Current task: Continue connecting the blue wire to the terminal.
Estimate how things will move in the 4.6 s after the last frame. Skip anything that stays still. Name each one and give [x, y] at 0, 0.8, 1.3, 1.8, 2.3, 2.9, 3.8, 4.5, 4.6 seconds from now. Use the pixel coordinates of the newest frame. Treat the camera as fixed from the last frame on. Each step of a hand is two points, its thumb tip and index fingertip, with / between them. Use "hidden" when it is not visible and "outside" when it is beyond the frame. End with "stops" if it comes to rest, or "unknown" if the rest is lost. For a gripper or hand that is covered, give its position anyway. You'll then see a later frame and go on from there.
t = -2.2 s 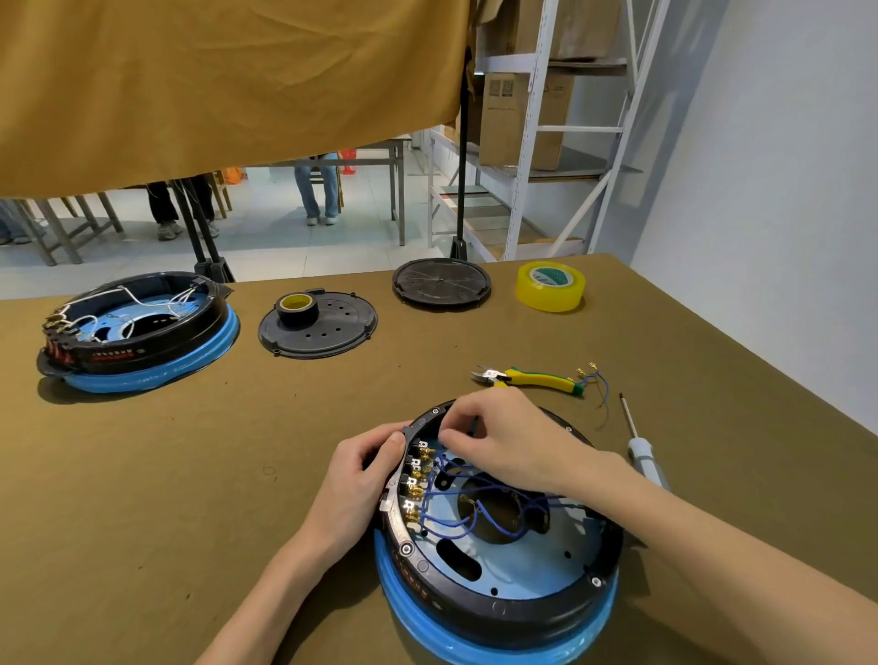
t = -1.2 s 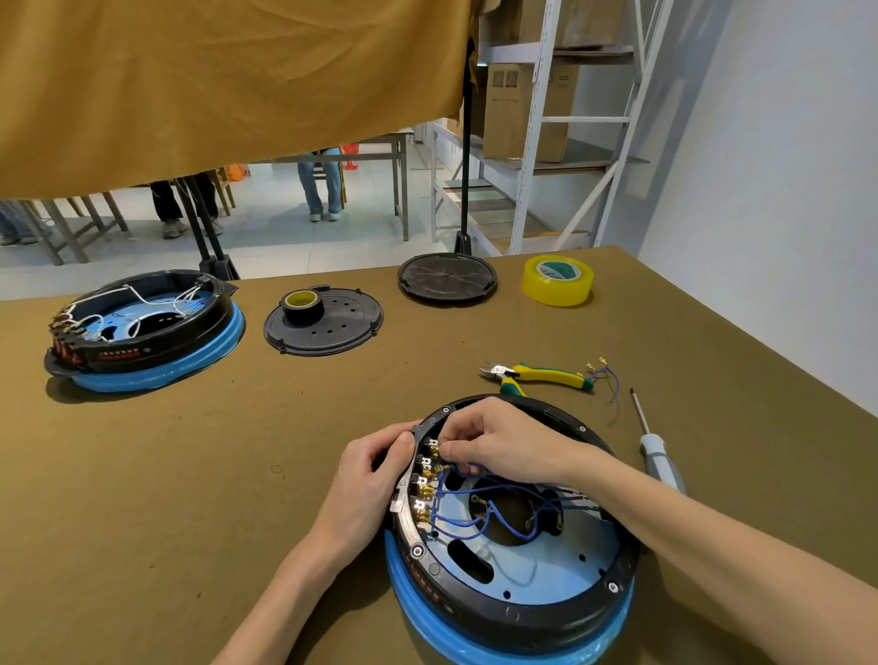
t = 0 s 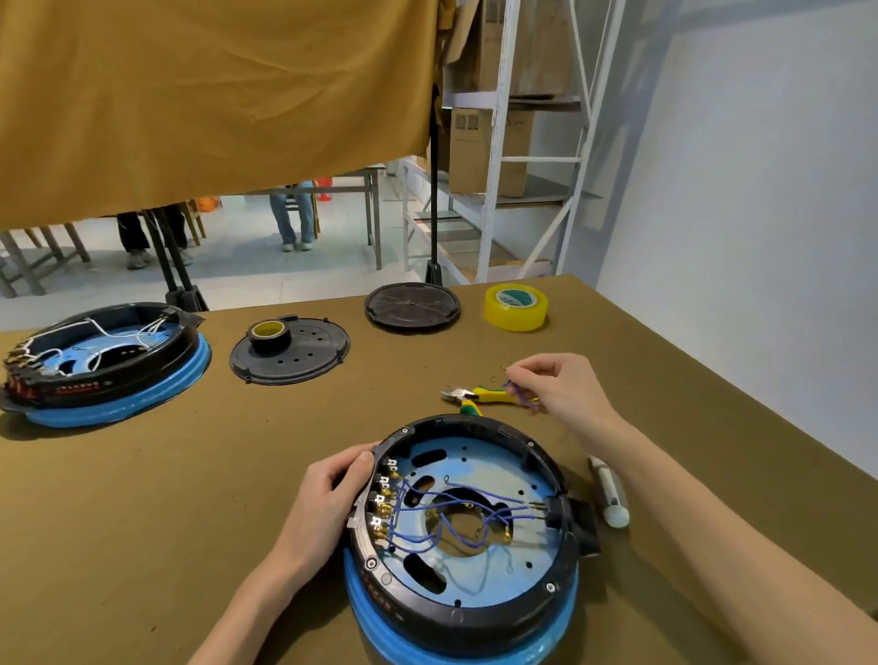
short blue wire: [519, 391] [550, 396] stops
bunch of blue wires with brass connectors: [446, 517] [446, 517] [436, 520] [440, 520] [439, 520] [438, 525] [436, 534] [441, 531] [443, 530]
right hand: [509, 373]/[505, 382] [421, 452]/[417, 459] [397, 476]/[404, 485] [396, 475]/[406, 486] [396, 476]/[407, 472] [388, 489]/[391, 499] [391, 486]/[419, 508] [396, 485]/[413, 502] [395, 484]/[406, 497]

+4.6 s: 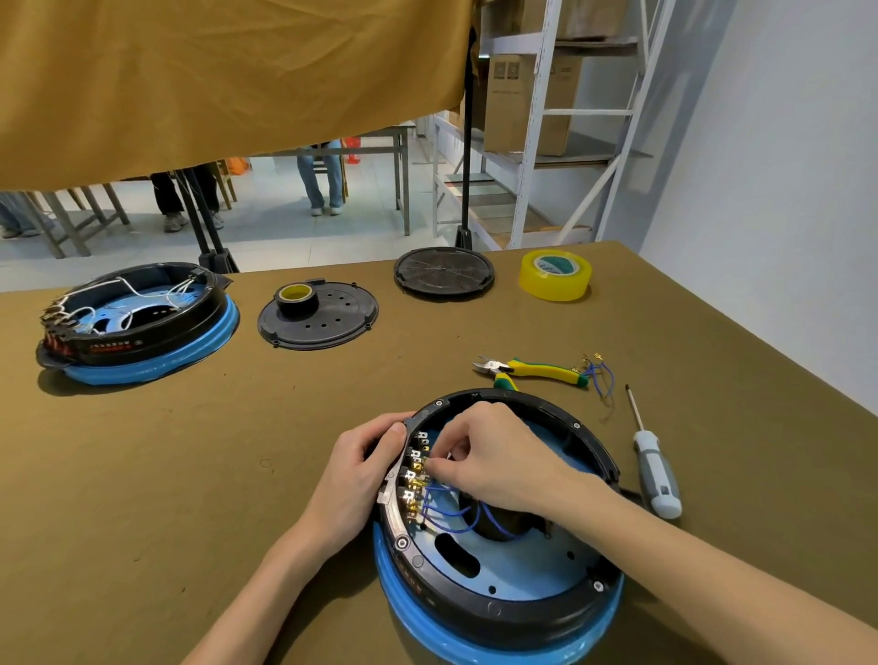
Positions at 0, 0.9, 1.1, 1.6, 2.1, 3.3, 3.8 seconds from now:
bunch of blue wires with brass connectors: [476, 511] [474, 506] [474, 509] [438, 501] [439, 509] [446, 510] [471, 501]
right hand: [426, 460]/[437, 474] [422, 472]/[445, 496] [423, 461]/[476, 481] [397, 511]/[411, 500] [402, 503]/[415, 514] [408, 509]/[421, 506] [470, 438]/[460, 443]

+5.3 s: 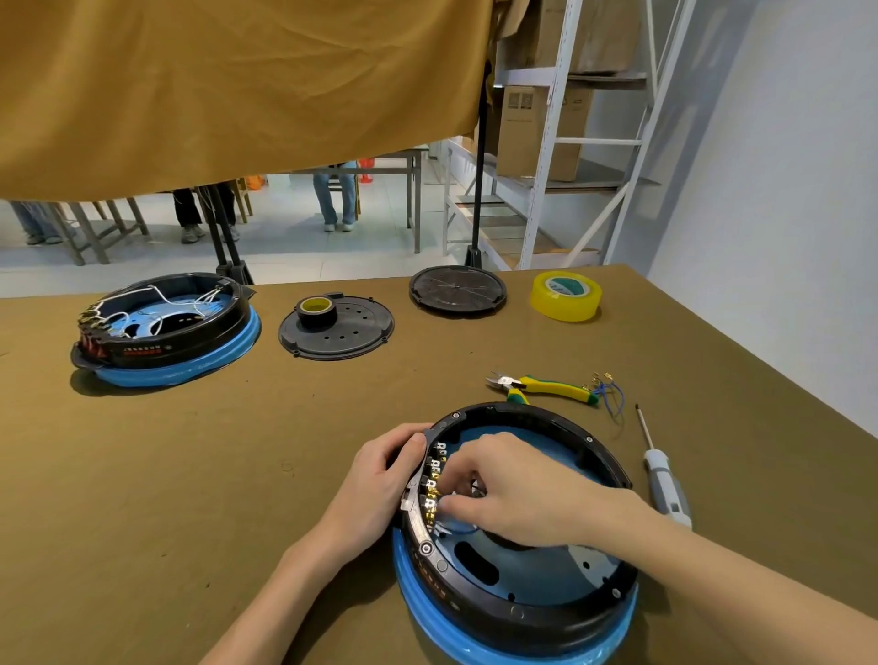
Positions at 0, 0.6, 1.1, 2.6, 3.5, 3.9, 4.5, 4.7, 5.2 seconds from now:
bunch of blue wires with brass connectors: hidden [483, 502] [489, 482] hidden hidden hidden [546, 488] [545, 428] [548, 396]
left hand: [423, 430]/[449, 428] [424, 430]/[450, 428] [424, 430]/[449, 426] [596, 490]/[587, 488] [579, 502]/[557, 511] [573, 502]/[557, 508] [589, 440]/[577, 452] [560, 380]/[562, 395] [536, 341]/[549, 351]
right hand: [436, 496]/[439, 501] [479, 472]/[500, 507] [509, 462]/[487, 448] [584, 407]/[560, 414] [582, 405]/[562, 415] [580, 404]/[561, 415] [582, 404]/[563, 413] [573, 388]/[548, 405] [548, 410]/[533, 413]

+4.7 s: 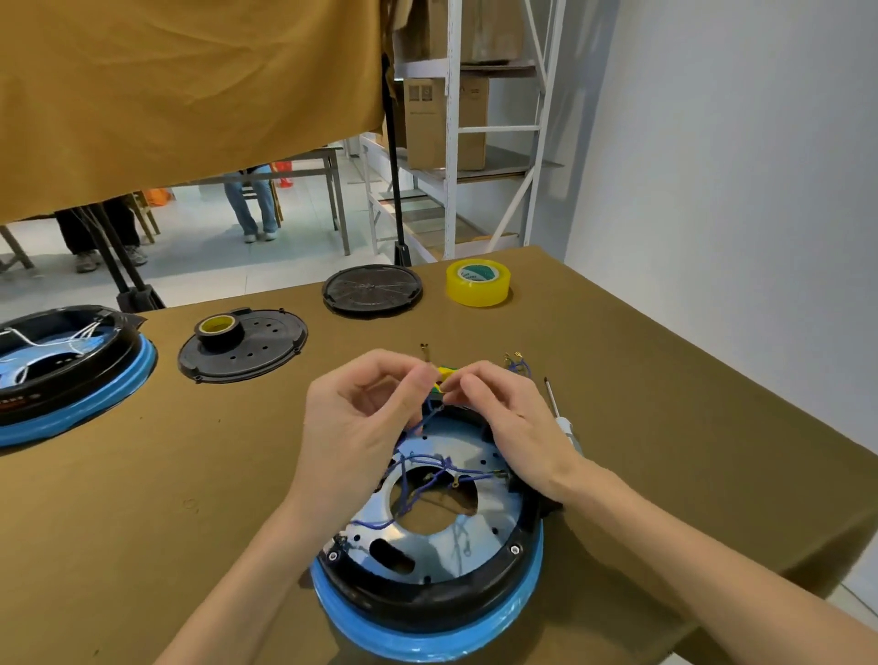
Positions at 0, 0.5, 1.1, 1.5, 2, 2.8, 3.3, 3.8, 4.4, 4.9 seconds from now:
bunch of blue wires with brass connectors: [427, 418] [427, 386] [483, 409] [498, 392] [533, 364] [522, 365] stops
left hand: [430, 370]/[436, 384] [409, 334]/[429, 341] [431, 445]/[446, 437] [437, 442]/[447, 450] [355, 419]/[365, 393] [342, 428]/[365, 405] [331, 439]/[358, 409] stops
right hand: [463, 373]/[444, 394] [437, 399]/[424, 404] [469, 395]/[451, 397] [508, 346]/[471, 385] [540, 331]/[533, 342] [409, 407]/[402, 415] [338, 488]/[349, 497] [347, 490]/[357, 502] stops

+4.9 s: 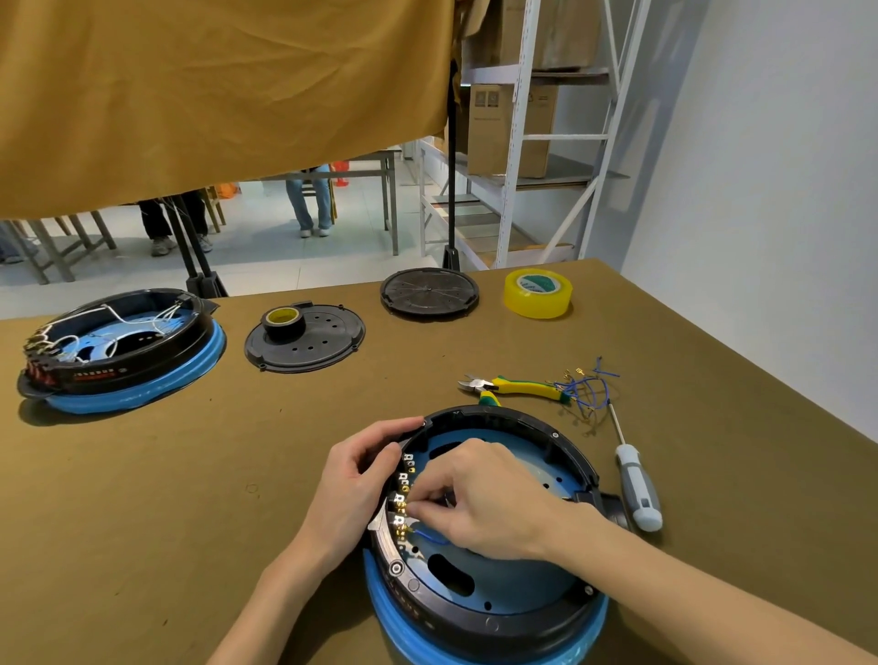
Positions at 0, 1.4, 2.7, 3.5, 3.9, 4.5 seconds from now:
long blue wire: hidden [447, 494] [453, 493] [468, 459] [461, 454] hidden
left hand: [396, 445]/[423, 421] [394, 442]/[424, 419] [395, 441]/[424, 418] [404, 431]/[418, 426] [424, 437]/[424, 444] [400, 438]/[424, 427]
right hand: [408, 497]/[410, 510] [413, 492]/[414, 512] [420, 489]/[428, 505] [441, 453]/[445, 460] [431, 445]/[430, 446] [544, 353]/[538, 362]

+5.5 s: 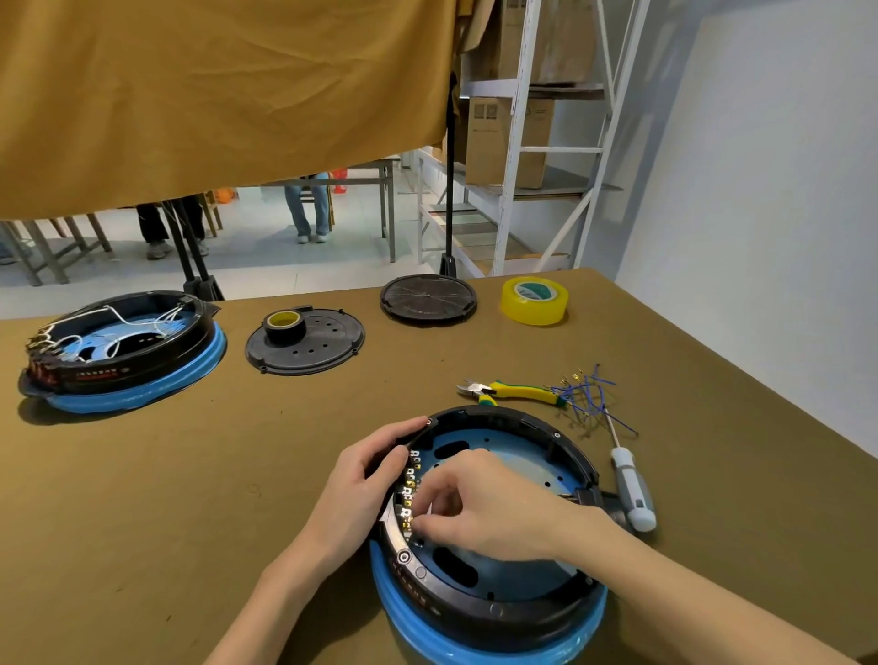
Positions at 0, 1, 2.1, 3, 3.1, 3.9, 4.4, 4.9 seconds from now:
left hand: [404, 445]/[429, 418] [402, 443]/[430, 419] [406, 441]/[431, 418] [558, 498]/[560, 476] [572, 498]/[572, 481] [562, 498]/[556, 507] stops
right hand: [415, 516]/[414, 522] [420, 513]/[423, 528] [517, 366]/[511, 381] [545, 404]/[534, 409] [554, 403]/[536, 409] [543, 403]/[538, 421] stops

